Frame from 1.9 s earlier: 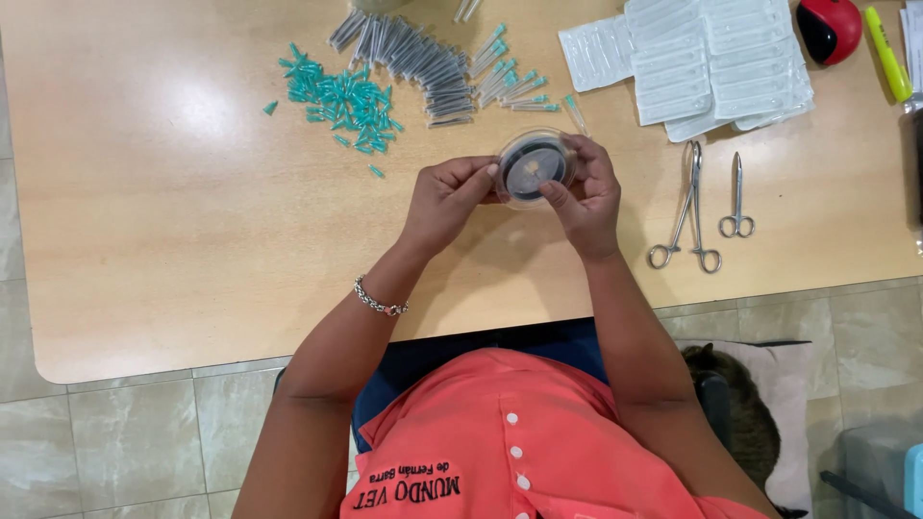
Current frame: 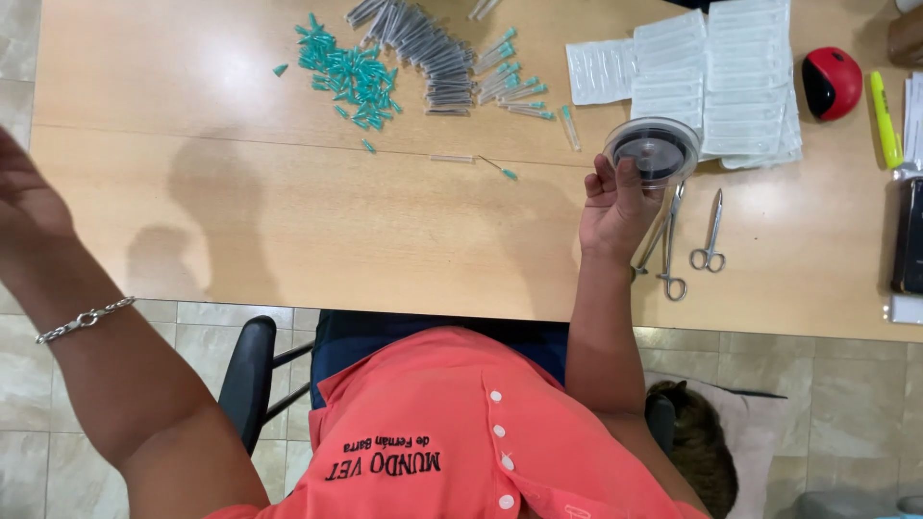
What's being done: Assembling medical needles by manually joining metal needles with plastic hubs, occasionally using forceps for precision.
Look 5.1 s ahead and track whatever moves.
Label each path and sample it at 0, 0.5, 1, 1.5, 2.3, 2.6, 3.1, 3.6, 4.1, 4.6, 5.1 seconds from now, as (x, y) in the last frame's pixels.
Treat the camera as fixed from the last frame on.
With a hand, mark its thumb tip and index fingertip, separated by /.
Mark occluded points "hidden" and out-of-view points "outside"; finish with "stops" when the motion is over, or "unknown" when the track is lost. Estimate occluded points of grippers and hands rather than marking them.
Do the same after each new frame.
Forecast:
clear spool of black thread: (650, 151) (631, 152) (579, 155) (631, 148) (606, 158) stops
small steel scissors: (712, 238) (712, 238) (712, 238) (712, 238) (712, 238) (721, 233) (719, 236) (576, 247) (603, 230) (622, 219) (617, 229)
length of thin black thread: (332, 148) (315, 206) (409, 144) (436, 156) (439, 161) (437, 161) (432, 160) (430, 161) (429, 159) (432, 176) (451, 174)
left hand: outside (9, 158)/outside (538, 196)/(528, 108) (548, 190)/(548, 183) (547, 192)/(546, 192) (549, 193)/(548, 190) (547, 191)/(545, 187) (544, 192)/(544, 188) (547, 186)/(546, 182) (538, 177)/(539, 178) (551, 232)/(548, 235)
right hand: (623, 158)/(641, 150) (602, 153)/(628, 160) (554, 162)/(581, 163) (612, 157)/(647, 155) (628, 182)/(662, 177) (703, 257)/(718, 253) (706, 261)/(718, 258) (582, 253)/(565, 272) (584, 248)/(590, 240) (581, 237)/(596, 234) (555, 232)/(558, 227)

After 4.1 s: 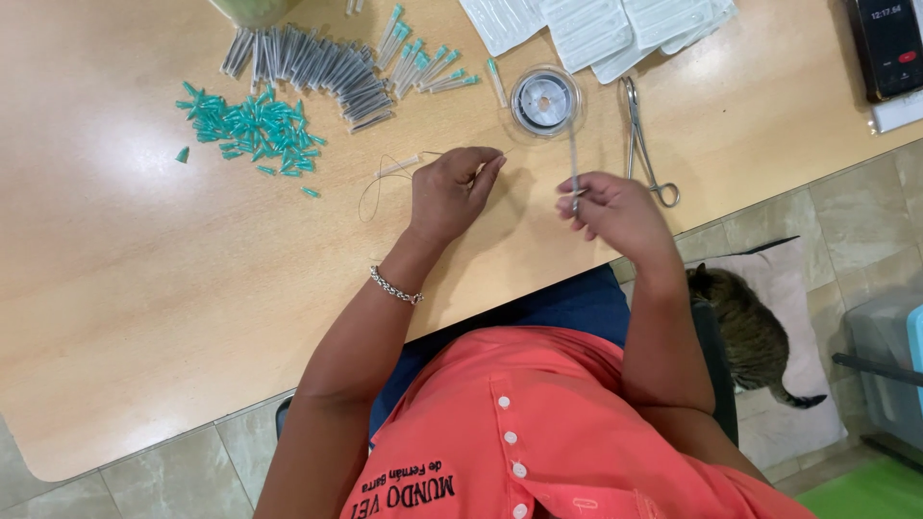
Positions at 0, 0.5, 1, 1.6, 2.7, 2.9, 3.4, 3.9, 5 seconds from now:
small steel scissors: (574, 176) (587, 157) (590, 169) stops
teal plastic needle hub: (459, 159) (459, 159) (459, 159) (459, 159) (339, 79) (338, 76) (331, 73) (339, 77) (353, 75)
thin metal needle: (435, 158) (435, 158) (435, 158) hidden (368, 85) (368, 85) (362, 79) hidden (371, 95)
length of thin black thread: (374, 185) (386, 203) (403, 191) (531, 144) hidden hidden (507, 134) hidden (553, 131)
left hand: (501, 159)/(499, 155) (489, 157)/(490, 157) (526, 205)/(524, 208) (444, 141)/(444, 127) (348, 86)/(334, 66) (349, 84)/(338, 67) (346, 80)/(332, 72) (350, 84)/(334, 69) (358, 85)/(345, 69)
right hand: (564, 203)/(565, 192) (556, 193)/(569, 184) (530, 203)/(531, 196) (754, 148)/(754, 150) (396, 95)/(400, 81) (395, 100)/(398, 80) (397, 103)/(400, 94) (399, 88)/(405, 78) (410, 85)/(414, 74)

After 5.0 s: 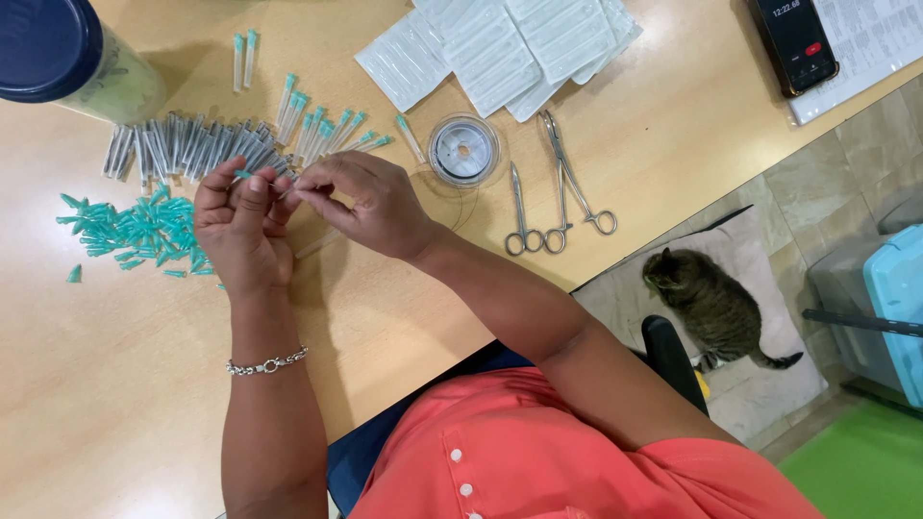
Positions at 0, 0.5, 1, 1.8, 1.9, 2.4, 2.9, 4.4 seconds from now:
teal plastic needle hub: (242, 173) (271, 179) (269, 182) (248, 185) (241, 184) (222, 198) (218, 205) (228, 205)
thin metal needle: (271, 185) hidden hidden (279, 189) (274, 189) (268, 194) (261, 201) (270, 201)
length of thin black thread: (461, 209) (460, 206) (461, 209) (456, 199) (456, 201) (446, 210) (436, 220) (441, 223)
left hand: (252, 179)/(235, 164) (284, 181)/(266, 167) (283, 182)/(265, 170) (264, 184)/(245, 174) (255, 184)/(237, 174) (245, 196)/(229, 185) (244, 203)/(231, 186) (255, 203)/(235, 179)
right hand: (297, 190)/(296, 182) (300, 184)/(299, 177) (301, 182)/(298, 172) (310, 181)/(311, 178) (310, 180)/(313, 179) (305, 200)/(310, 202) (309, 215)/(316, 223) (295, 224)/(288, 171)

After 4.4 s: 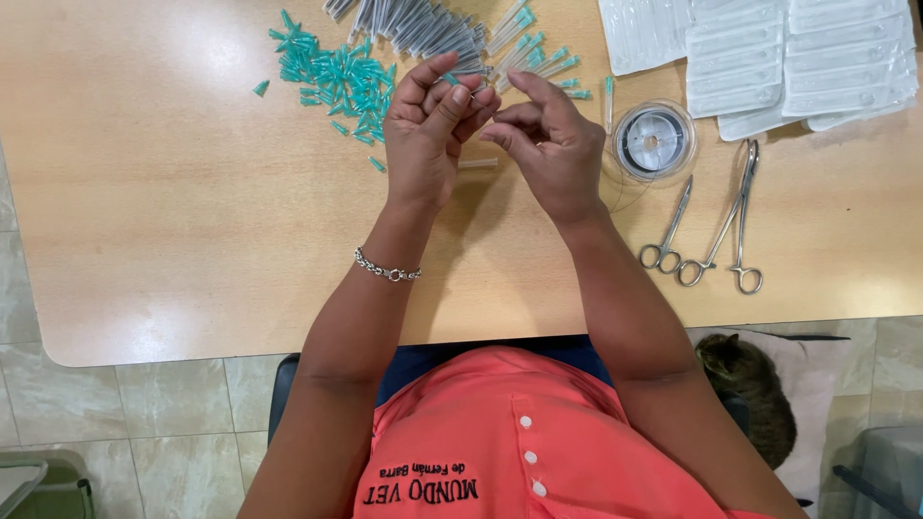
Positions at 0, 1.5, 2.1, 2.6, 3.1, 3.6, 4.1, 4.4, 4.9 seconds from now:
teal plastic needle hub: (450, 79) (499, 109) (521, 130) (512, 118) (519, 127) stops
thin metal needle: (475, 95) (508, 133) (525, 152) (518, 144) (522, 152) stops
length of thin black thread: (623, 195) (541, 216) (570, 166) (568, 155) (544, 185) (560, 169) (527, 191) (527, 189) (548, 100)
left hand: (463, 90)/(453, 60) (505, 121)/(478, 57) (526, 142)/(508, 79) (516, 132)/(513, 111) (523, 142)/(520, 122) (528, 148)/(530, 127) stops
right hand: (484, 128)/(515, 74) (507, 115)/(512, 94) (612, 58)/(609, 71) (709, 42)/(706, 47) (523, 110)/(523, 99) (570, 74)/(569, 82) (580, 65)/(591, 62) (522, 115)/(523, 112) (572, 68)/(572, 73)

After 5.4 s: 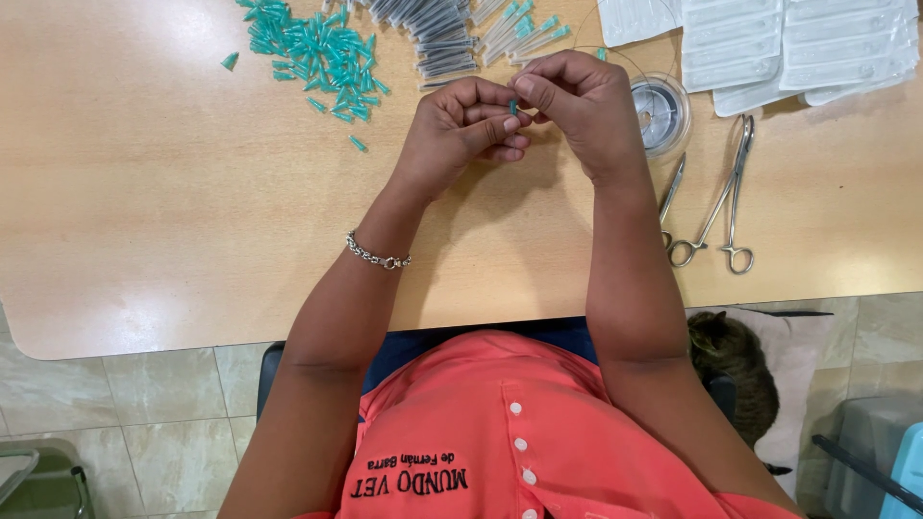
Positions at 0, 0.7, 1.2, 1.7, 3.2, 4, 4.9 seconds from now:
long steel forceps: (730, 193) (730, 193) (729, 206) (744, 236) (530, 187) (527, 183) (534, 178)
teal plastic needle hub: (513, 107) (474, 77) (485, 92) (518, 110) (515, 114) (511, 112) (521, 116)
thin metal needle: (515, 134) (499, 95) (513, 105) (550, 116) (558, 114) (555, 110) (565, 114)
length of thin black thread: (627, 61) outside (598, 40) (612, 47) (593, 54) (605, 30) (609, 33)
left hand: (518, 124)/(520, 104) (489, 92)/(474, 74) (496, 102)/(483, 90) (520, 120)/(509, 106) (523, 118)/(514, 109) (522, 118)/(511, 109) (532, 125)/(522, 110)
right hand: (519, 83)/(520, 83) (568, 169)/(568, 137) (692, 273)/(750, 245) (710, 294)/(751, 286) (485, 274)/(512, 259) (490, 254)/(513, 259) (491, 241)/(515, 254)

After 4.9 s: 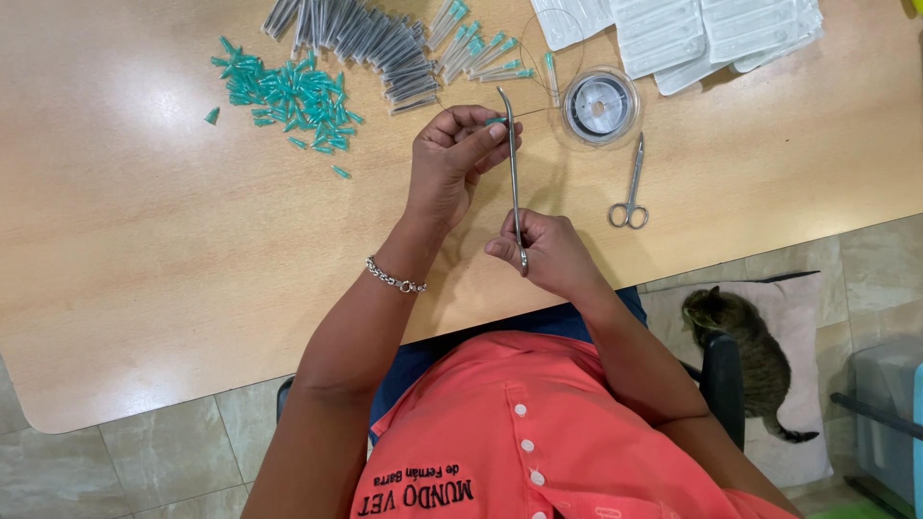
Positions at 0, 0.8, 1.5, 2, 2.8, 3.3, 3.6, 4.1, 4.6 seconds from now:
long steel forceps: (513, 177) (514, 179) (528, 190) (563, 175) (538, 191) stops
teal plastic needle hub: (492, 121) (495, 124) (508, 126) (459, 95) (535, 167) (466, 109) (176, 54) hidden hidden
thin metal needle: (531, 112) hidden hidden hidden (566, 164) (813, 134) outside hidden hidden
length of thin black thread: (555, 36) (552, 37) (533, 41) (546, 63) (525, 55) (647, 137) (580, 80) (579, 68) (578, 49)
left hand: (503, 127)/(492, 116) (496, 123)/(498, 127) (502, 127)/(506, 125) (453, 103)/(462, 100) (533, 170)/(536, 166) (456, 122)/(456, 119) (183, 67)/(192, 55) (315, 85)/(301, 42) (449, 97)/(466, 108)
right hand: (484, 241)/(509, 251) (504, 243)/(512, 260) (498, 268)/(519, 257) (564, 243)/(610, 196) (544, 167)/(552, 164) (766, 138)/(770, 137) (916, 135)/(910, 120) (554, 17)/(557, 21) (483, 94)/(490, 103)

